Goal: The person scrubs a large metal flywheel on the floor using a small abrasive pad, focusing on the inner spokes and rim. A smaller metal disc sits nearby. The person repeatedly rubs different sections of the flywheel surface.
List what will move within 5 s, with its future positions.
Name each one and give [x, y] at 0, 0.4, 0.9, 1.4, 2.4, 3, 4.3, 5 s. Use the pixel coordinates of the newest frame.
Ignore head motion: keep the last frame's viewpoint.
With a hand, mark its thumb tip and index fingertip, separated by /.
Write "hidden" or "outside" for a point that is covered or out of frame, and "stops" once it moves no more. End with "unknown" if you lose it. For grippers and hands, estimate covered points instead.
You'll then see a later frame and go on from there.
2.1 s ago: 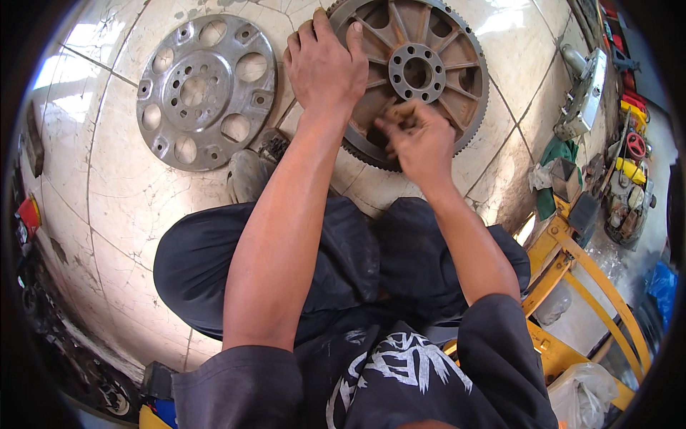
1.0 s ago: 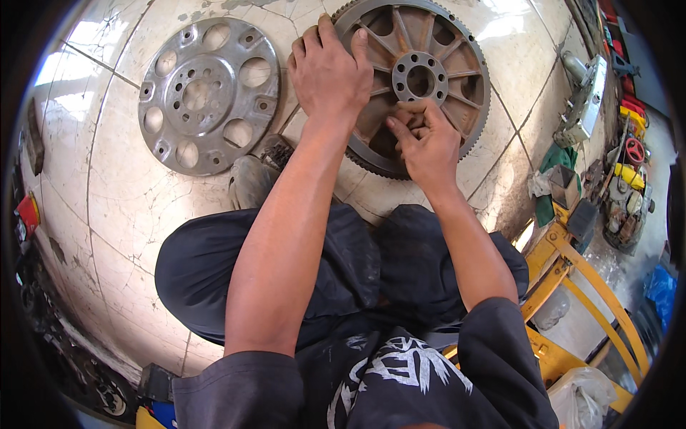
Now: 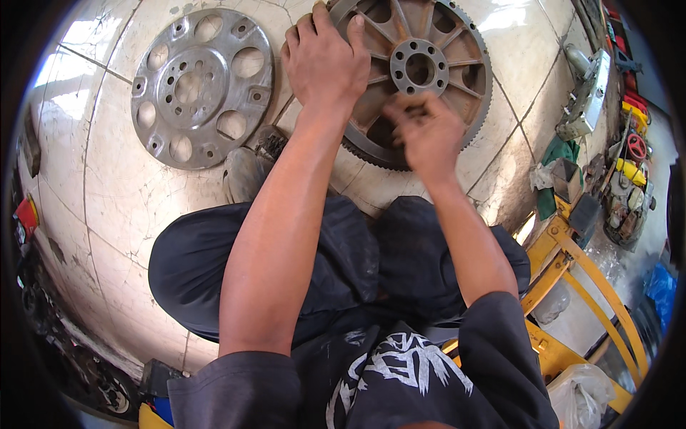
small reddish-brown abrasive pad (sandpaper): [393, 115] [383, 124] [388, 118] [388, 114] [394, 111] [458, 108] [427, 83] [432, 78]
left hand: [360, 19]/[315, 4] [354, 17]/[313, 4] [356, 17]/[314, 4] [354, 15]/[314, 2] [359, 19]/[314, 5] outside [422, 94]/[406, 61] [420, 85]/[409, 62]
right hand: [386, 109]/[395, 105] [382, 114]/[390, 109] [390, 107]/[401, 103] [384, 110]/[395, 104] [385, 111]/[394, 106] [455, 115]/[456, 88] [439, 91]/[440, 78] [444, 84]/[446, 68]

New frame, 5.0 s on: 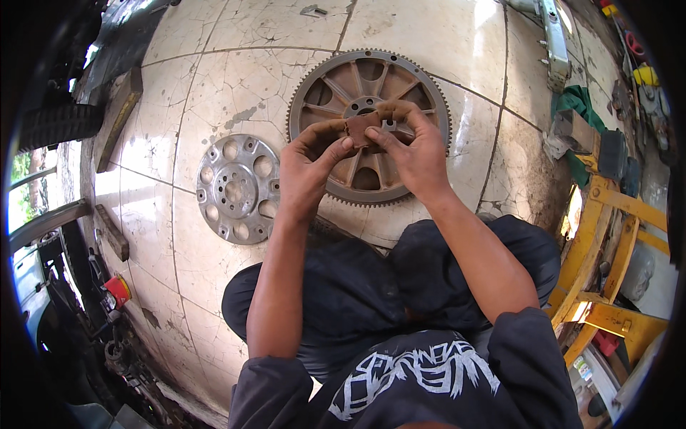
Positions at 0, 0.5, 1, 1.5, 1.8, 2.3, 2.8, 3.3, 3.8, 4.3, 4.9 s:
small reddish-brown abrasive pad (sandpaper): [362, 129] [350, 133] [360, 135] [365, 138] [363, 138] [361, 139] [359, 138] [358, 141] [362, 143] [371, 134] [365, 137]
left hand: [351, 141]/[345, 126] [343, 137]/[341, 118] [340, 137]/[334, 121] [352, 145]/[347, 133] [352, 145]/[348, 136] [368, 158]/[353, 140] [359, 156]/[350, 138] [369, 157]/[354, 137] [362, 154]/[353, 146] [363, 144]/[361, 140] [365, 144]/[365, 134]
right hand: [369, 128]/[373, 112] [360, 137]/[357, 121] [368, 130]/[374, 119] [374, 123]/[377, 126] [373, 125]/[379, 126] [369, 126]/[376, 127] [377, 120]/[379, 120] [371, 132]/[378, 126] [370, 143]/[376, 133] [384, 132]/[389, 124] [372, 153]/[366, 136]

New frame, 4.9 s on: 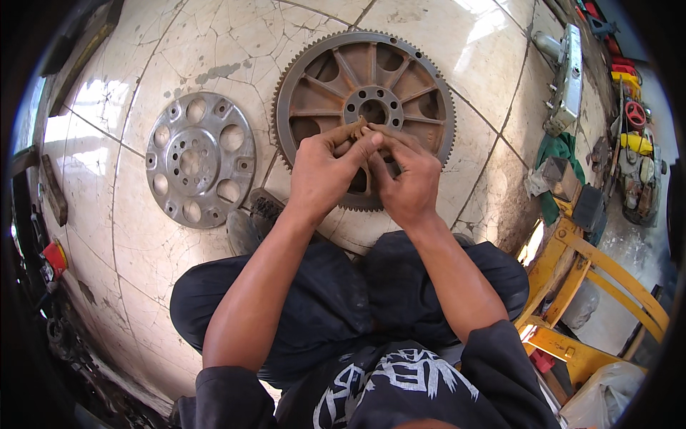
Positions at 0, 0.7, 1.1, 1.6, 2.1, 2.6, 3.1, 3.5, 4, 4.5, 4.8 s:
small reddish-brown abrasive pad (sandpaper): [367, 132] [369, 135] [375, 136] [369, 149] [366, 168] [368, 150] [359, 164] [359, 163] [366, 152] [355, 169] [358, 164]
left hand: [365, 139]/[363, 127] [365, 141]/[366, 138] [362, 119]/[363, 144] [329, 126]/[293, 83] [336, 128]/[291, 81] stops
right hand: [372, 151]/[371, 131] [378, 147]/[383, 132] [378, 146]/[382, 128] [374, 159]/[369, 147] [365, 175]/[362, 166] [368, 161]/[370, 158] [364, 163]/[369, 160] [362, 167]/[368, 165] [366, 158]/[373, 157] [358, 173]/[365, 172] [364, 167]/[370, 162]

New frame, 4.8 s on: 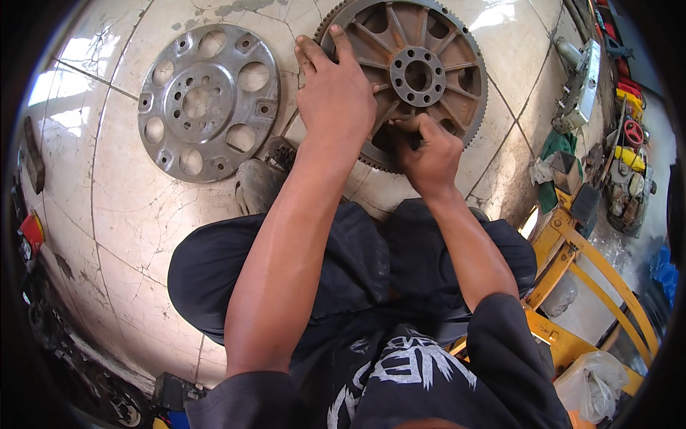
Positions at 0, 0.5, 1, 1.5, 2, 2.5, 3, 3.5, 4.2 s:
small reddish-brown abrasive pad (sandpaper): [391, 123] [406, 109] [393, 120] [400, 111] [392, 117] [387, 122] [391, 119] [400, 110] [393, 111]

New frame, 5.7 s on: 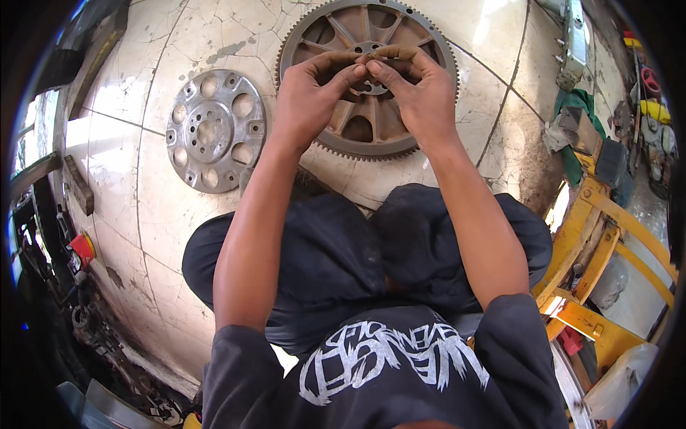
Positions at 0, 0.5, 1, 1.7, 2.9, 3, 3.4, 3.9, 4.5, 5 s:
small reddish-brown abrasive pad (sandpaper): [366, 63] [387, 76] [395, 108] [399, 85] [344, 93] [350, 103] [353, 101] [348, 100] [349, 106] [350, 105]
left hand: [367, 68]/[364, 60] [357, 67]/[351, 62] [356, 69]/[345, 61] [360, 68]/[349, 59] [351, 103]/[345, 94] [354, 106]/[348, 97] [356, 109]/[352, 99] [354, 110]/[352, 103] [353, 110]/[348, 104] [355, 112]/[352, 100]
right hand: [370, 64]/[374, 57] [388, 84]/[390, 69] [399, 114]/[391, 99] [399, 108]/[392, 94] [423, 32]/[429, 31] [410, 35]/[416, 32] [417, 40]/[428, 35] [409, 38]/[421, 36] stops

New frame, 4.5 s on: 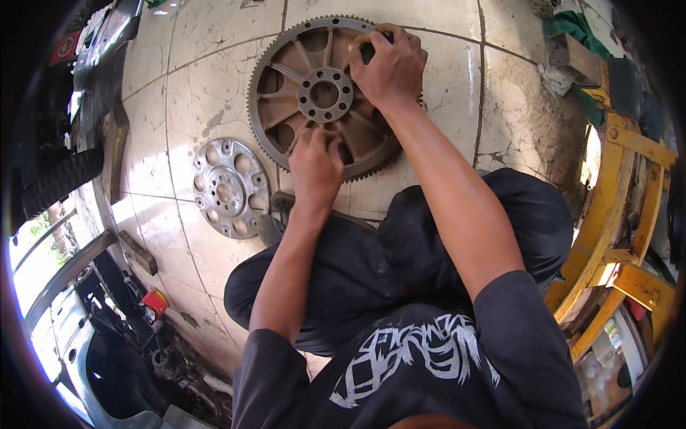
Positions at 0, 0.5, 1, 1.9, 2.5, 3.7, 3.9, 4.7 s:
small reddish-brown abrasive pad (sandpaper): [328, 135] [328, 135] [322, 127] [326, 127] [328, 126] [300, 101] [274, 107] [335, 125]
left hand: [333, 138]/[326, 134] [334, 139]/[328, 129] [330, 132]/[324, 124] [330, 130]/[325, 121] [331, 133]/[329, 122] [297, 107]/[292, 100] [274, 115]/[276, 103] [331, 134]/[322, 121]
right hand: [354, 47]/[368, 36] [352, 45]/[368, 33] [350, 46]/[369, 33] [350, 49]/[369, 36] [352, 43]/[368, 34] [312, 53]/[323, 39] [270, 129]/[270, 100] [341, 131]/[357, 111]

